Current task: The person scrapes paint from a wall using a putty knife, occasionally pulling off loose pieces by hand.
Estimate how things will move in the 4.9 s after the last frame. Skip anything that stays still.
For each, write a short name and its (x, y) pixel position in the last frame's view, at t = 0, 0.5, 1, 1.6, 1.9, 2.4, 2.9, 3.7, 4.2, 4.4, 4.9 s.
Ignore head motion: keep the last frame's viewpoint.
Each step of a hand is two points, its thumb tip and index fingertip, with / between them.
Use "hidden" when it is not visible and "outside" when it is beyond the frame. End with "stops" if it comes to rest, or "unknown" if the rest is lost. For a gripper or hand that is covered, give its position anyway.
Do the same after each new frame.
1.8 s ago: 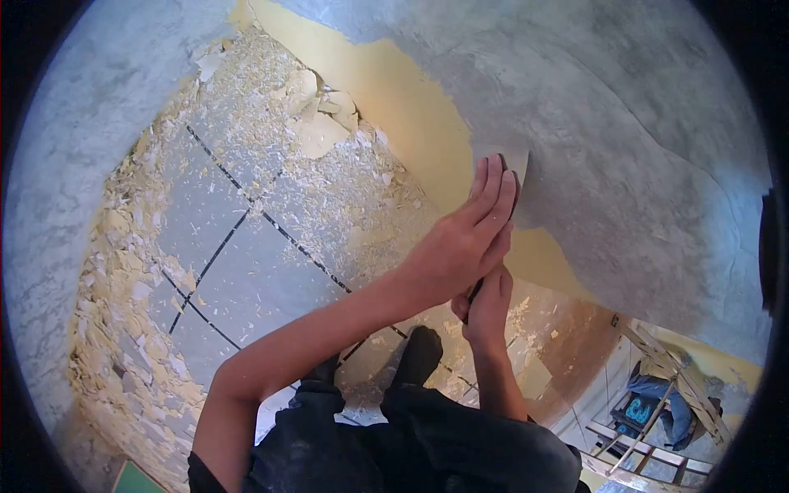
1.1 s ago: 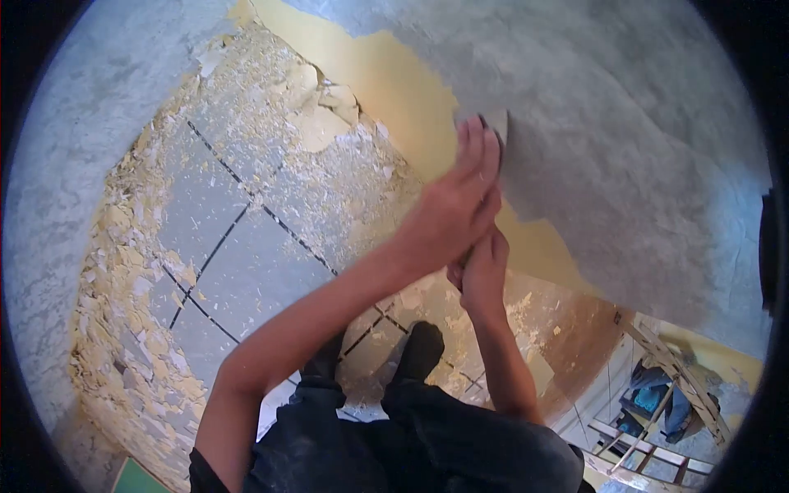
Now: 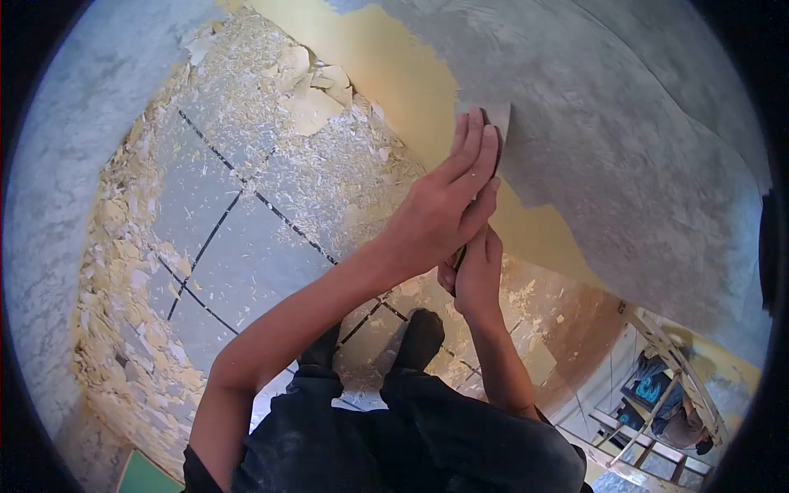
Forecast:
putty knife with black and yellow handle: (492, 166) (486, 170) (461, 127) (400, 142) (407, 187) (389, 200) (318, 164) (311, 166) (446, 197) (496, 186) (492, 157)
left hand: (491, 190)/(497, 131) (490, 204)/(489, 154) (470, 144)/(456, 99) (413, 137)/(358, 60) (411, 158)/(387, 105) (397, 169)/(394, 142) (296, 130)/(285, 106) (260, 141)/(253, 122) (416, 165)/(407, 121) (453, 178)/(462, 127) (501, 202)/(494, 125)
right hand: (480, 208)/(452, 234) (488, 207)/(458, 221) (472, 161)/(442, 181) (401, 176)/(410, 201) (399, 241)/(416, 239) (386, 241)/(395, 234) (341, 185)/(353, 187) (342, 182)/(355, 178) (439, 238)/(447, 244) (509, 205)/(483, 236) (500, 190)/(462, 222)

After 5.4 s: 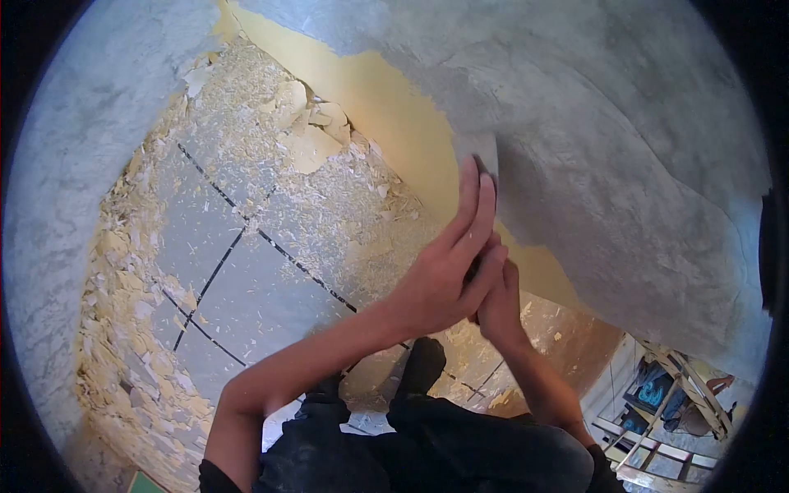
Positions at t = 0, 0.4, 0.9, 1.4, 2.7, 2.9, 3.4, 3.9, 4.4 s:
putty knife with black and yellow handle: (489, 197) (492, 220) (490, 219) (487, 207) (520, 247) (502, 233) (480, 245) (413, 242) (353, 178)
left hand: (499, 254)/(489, 179) (496, 248)/(496, 197) (490, 232)/(488, 190) (489, 225)/(485, 181) (512, 276)/(523, 227) (497, 258)/(504, 204) (469, 253)/(481, 211) (394, 212)/(385, 183) (276, 185)/(273, 168)
right hand: (491, 238)/(459, 256) (493, 248)/(463, 267) (492, 241)/(462, 268) (492, 240)/(461, 274) (525, 267)/(492, 303) (509, 248)/(478, 291) (494, 250)/(467, 288) (412, 270)/(410, 269) (364, 195)/(361, 169)

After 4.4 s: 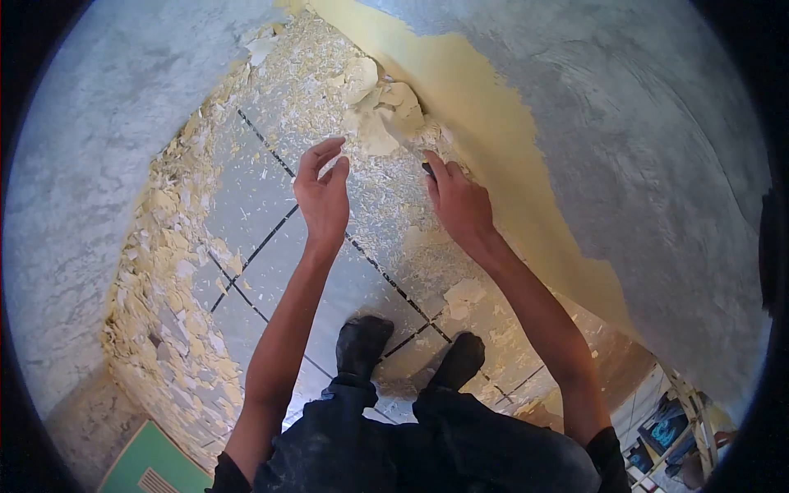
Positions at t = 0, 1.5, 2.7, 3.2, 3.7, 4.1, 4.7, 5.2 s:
putty knife with black and yellow handle: (423, 163) (468, 240) (513, 225) (540, 238) (547, 235) (544, 222) (544, 221) (555, 224)
large yellow paint flake: (376, 132) (375, 131) hidden (375, 149) stops
left hand: (342, 160)/(341, 142) (386, 139)/(380, 115) (419, 153)/(413, 126) (527, 232)/(536, 185) (563, 239)/(544, 170) (552, 231)/(539, 166) (556, 220)/(538, 163) (554, 207)/(536, 150)
right hand: (432, 181)/(432, 154) (472, 267)/(481, 242) (511, 261)/(521, 236) (539, 279)/(543, 238) (561, 258)/(539, 234) (566, 251)/(536, 232) (566, 242)/(540, 225) (572, 235)/(548, 230)

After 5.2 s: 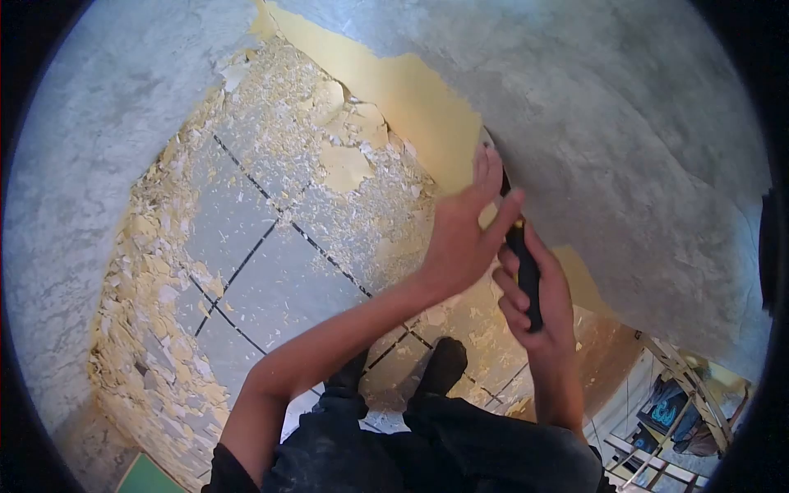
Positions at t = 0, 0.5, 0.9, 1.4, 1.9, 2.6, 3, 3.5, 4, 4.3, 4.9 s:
putty knife with black and yellow handle: (513, 216) (500, 215) (509, 222) (499, 200) (496, 200) (512, 239) (490, 201) (471, 233) (207, 475) hidden hidden
left hand: (510, 201)/(489, 151) (509, 201)/(489, 163) (513, 197)/(491, 147) (497, 172)/(480, 147) (495, 167)/(481, 146) (516, 198)/(502, 177) (485, 163)/(469, 143) (477, 200)/(426, 144) (157, 375)/(136, 251) unknown
right hand: (530, 223)/(507, 222) (519, 225)/(499, 231) (530, 233)/(508, 233) (523, 212)/(506, 227) (527, 205)/(508, 230) (537, 236)/(514, 257) (517, 208)/(496, 226) (495, 236)/(460, 250) (580, 482)/(563, 458) unknown

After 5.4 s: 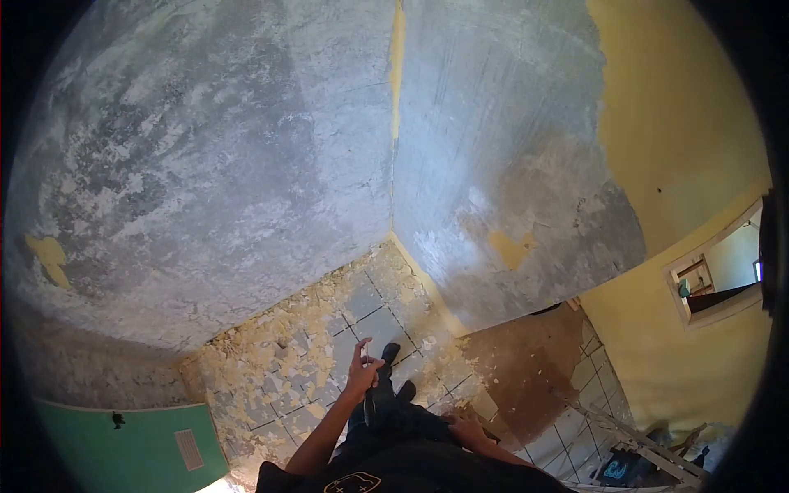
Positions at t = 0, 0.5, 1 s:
putty knife with black and yellow handle: (369, 386) (369, 399) (381, 399)
left hand: (383, 361)/(371, 338) (384, 375)/(370, 352) (397, 376)/(387, 352)
right hand: (451, 433)/(453, 430) (460, 444)/(458, 438) (462, 460)/(465, 459)

